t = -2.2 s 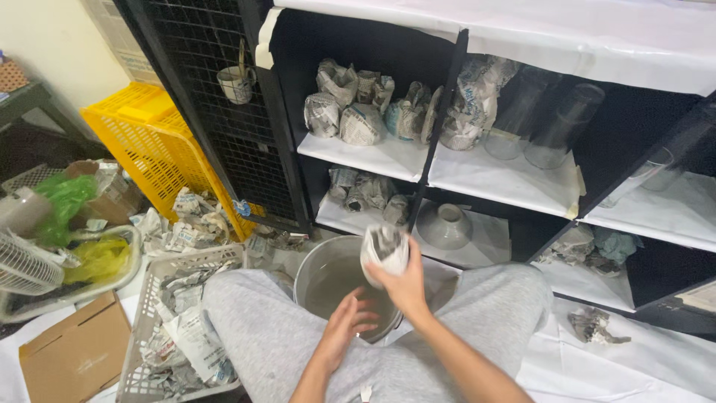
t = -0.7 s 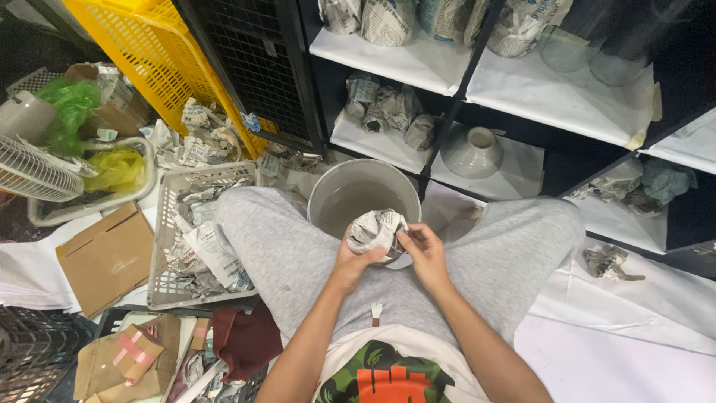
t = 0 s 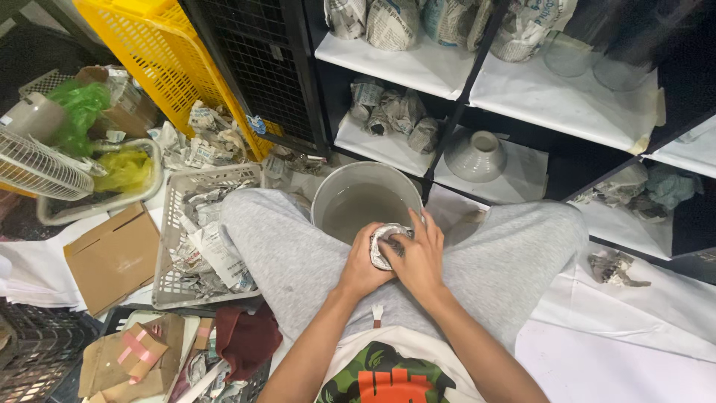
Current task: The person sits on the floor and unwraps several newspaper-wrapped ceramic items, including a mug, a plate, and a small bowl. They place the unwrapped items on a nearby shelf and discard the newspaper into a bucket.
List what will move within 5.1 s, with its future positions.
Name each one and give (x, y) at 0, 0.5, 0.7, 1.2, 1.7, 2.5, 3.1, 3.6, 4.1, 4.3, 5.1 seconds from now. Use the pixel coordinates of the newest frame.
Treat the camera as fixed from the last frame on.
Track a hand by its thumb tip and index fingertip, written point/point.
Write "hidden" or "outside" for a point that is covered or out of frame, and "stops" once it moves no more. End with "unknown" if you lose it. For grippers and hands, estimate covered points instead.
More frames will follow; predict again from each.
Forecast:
crumpled newspaper sheet: (387, 244) (394, 249) (396, 244) (400, 255) (399, 249) (378, 228) (387, 235) (394, 239) (392, 239) (382, 236) (386, 244)
left hand: (401, 269)/(380, 224) (402, 276)/(384, 226) (406, 281)/(387, 225) (402, 290)/(402, 248) (400, 292)/(404, 251) (402, 273)/(379, 224) (392, 259)/(370, 221) (399, 281)/(378, 229) (402, 279)/(377, 225) (403, 278)/(374, 223) (398, 270)/(365, 220)
right hand: (384, 248)/(392, 238) (404, 220)/(395, 221) (400, 210)/(390, 210) (401, 256)/(386, 223) (389, 218)/(389, 205) (391, 245)/(392, 245) (371, 292)/(372, 283) (410, 223)/(407, 216) (399, 222)/(405, 213) (392, 264)/(387, 234) (428, 254)/(425, 238)

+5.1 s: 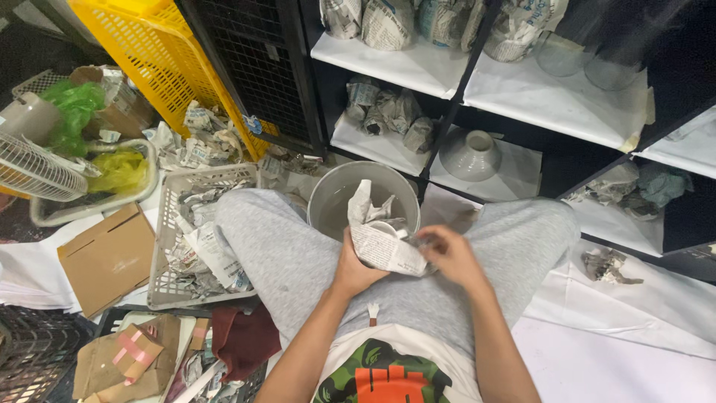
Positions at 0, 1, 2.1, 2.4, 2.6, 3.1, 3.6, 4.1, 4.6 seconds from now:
white ceramic mug: (381, 229) (392, 238) (534, 164) (621, 117) (632, 101) (623, 96) (609, 95) (620, 94) (618, 97)
crumpled newspaper sheet: (380, 242) (395, 259) (421, 241) (464, 267) (462, 284) (452, 279) (452, 275) (439, 264) (411, 231)
left hand: (393, 267)/(360, 218) (386, 274)/(373, 222) (410, 266)/(415, 254) (444, 268)/(455, 262) (446, 281)/(455, 279) (438, 279)/(446, 274) (437, 279)/(444, 273) (429, 275)/(436, 267) (398, 248)/(409, 242)
right hand: (422, 251)/(419, 235) (414, 250)/(408, 262) (563, 195)/(547, 211) (630, 150)/(615, 158) (623, 131)/(635, 131) (631, 144)/(637, 133) (613, 140)/(620, 132) (601, 131)/(613, 80) (456, 216)/(459, 196)

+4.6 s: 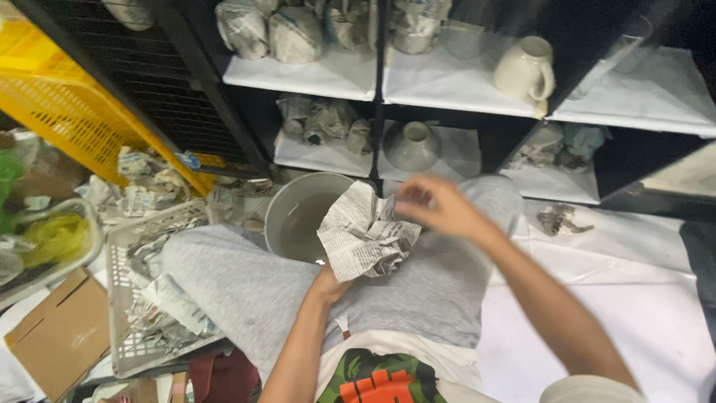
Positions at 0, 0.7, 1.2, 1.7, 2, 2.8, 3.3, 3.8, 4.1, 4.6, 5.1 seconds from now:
crumpled newspaper sheet: (367, 233) (320, 218) (313, 209) (317, 219) (331, 224) (338, 224) (342, 202) (343, 192) (334, 204) (342, 202) (349, 199)
left hand: (357, 253)/(368, 244) (313, 249)/(297, 228) (282, 241)/(294, 226) (333, 250)/(314, 233) (317, 247)/(321, 241) (308, 248)/(325, 244) (312, 248)/(303, 233) (298, 244)/(283, 230) (305, 248)/(315, 238) (308, 254)/(285, 236) (330, 263)/(320, 237)
right hand: (398, 212)/(398, 192) (357, 241)/(357, 233) (364, 233)/(369, 230) (357, 246)/(360, 227) (355, 244)/(362, 219) (369, 230)/(368, 219) (400, 207)/(402, 196) (407, 204)/(410, 193) (393, 212)/(398, 197) (385, 217)/(388, 202) (385, 224)/(388, 208)

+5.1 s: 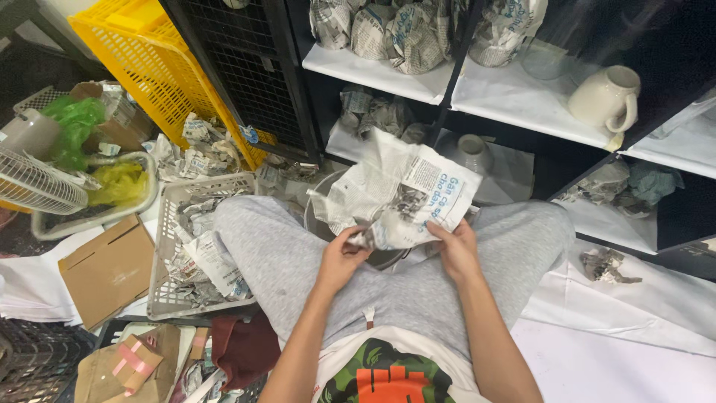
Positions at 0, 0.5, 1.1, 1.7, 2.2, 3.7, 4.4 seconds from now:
crumpled newspaper sheet: (398, 195) (394, 274) (383, 244) (372, 238) (375, 228) (392, 267) (376, 261)
left hand: (368, 253)/(363, 226) (327, 304)/(329, 292) (320, 291)/(321, 270) (312, 266)/(306, 251) (315, 247)/(339, 228) (380, 284)/(353, 233) (365, 286)/(362, 247)
right hand: (430, 226)/(435, 211) (438, 266)/(443, 220) (460, 267)/(448, 266) (448, 262)/(454, 252) (447, 239)/(430, 227) (419, 242)/(424, 227) (395, 288)/(396, 253)

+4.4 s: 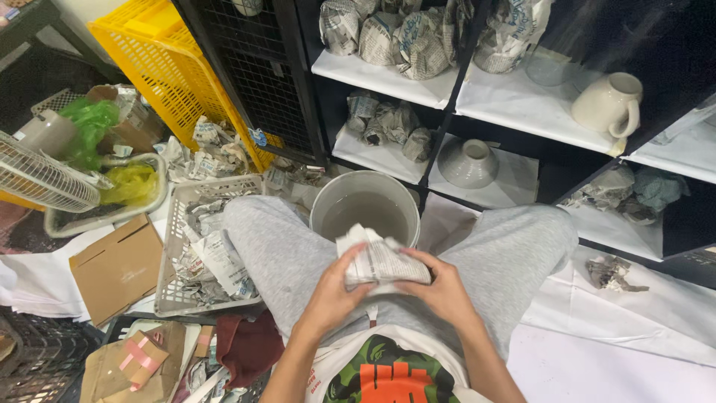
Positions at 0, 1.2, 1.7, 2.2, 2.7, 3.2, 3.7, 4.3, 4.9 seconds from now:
crumpled newspaper sheet: (380, 261) (379, 266) (365, 263) (184, 268) (235, 290) (230, 285) hidden hidden hidden
left hand: (369, 286)/(367, 247) (380, 259)/(386, 247) (365, 253)/(364, 234) (197, 275)/(183, 264) (235, 289)/(233, 284) (262, 294)/(252, 287) (226, 261)/(226, 256) (402, 234)/(405, 226) (399, 251)/(402, 244)
right hand: (399, 288)/(400, 254) (391, 257)/(386, 248) (390, 264)/(376, 253) (335, 277)/(329, 270) (220, 333)/(225, 311) (218, 331)/(223, 308) (215, 329)/(209, 308) (423, 199)/(424, 190) (407, 68)/(418, 36)

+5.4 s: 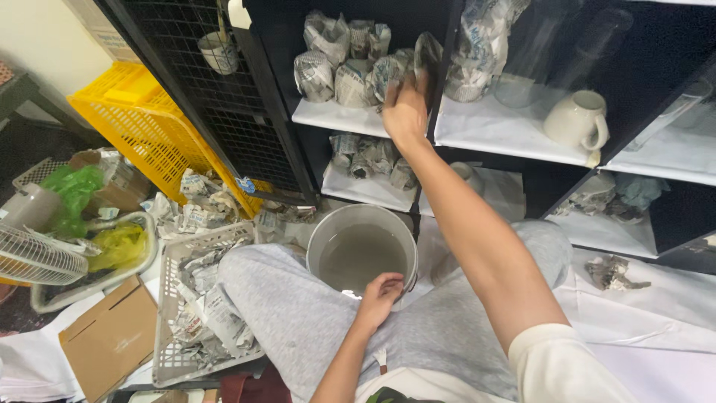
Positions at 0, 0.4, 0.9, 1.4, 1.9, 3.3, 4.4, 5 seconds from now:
newspaper-wrapped small plate: (427, 60) (409, 61) (379, 261) (388, 264) (372, 276) (389, 281) (381, 270) (384, 266)
left hand: (401, 285)/(402, 277) (397, 283)/(400, 274) (364, 264)/(369, 253) (355, 259)/(369, 252) (348, 259)/(360, 244) (372, 265)/(380, 253) (350, 262)/(369, 258) (385, 278)/(387, 267)
right hand: (393, 80)/(409, 67) (381, 113)/(398, 84) (403, 265)/(396, 261) (397, 274)/(398, 261) (373, 308)/(373, 287) (401, 265)/(402, 251) (402, 265)/(397, 264) (401, 264)/(406, 253)

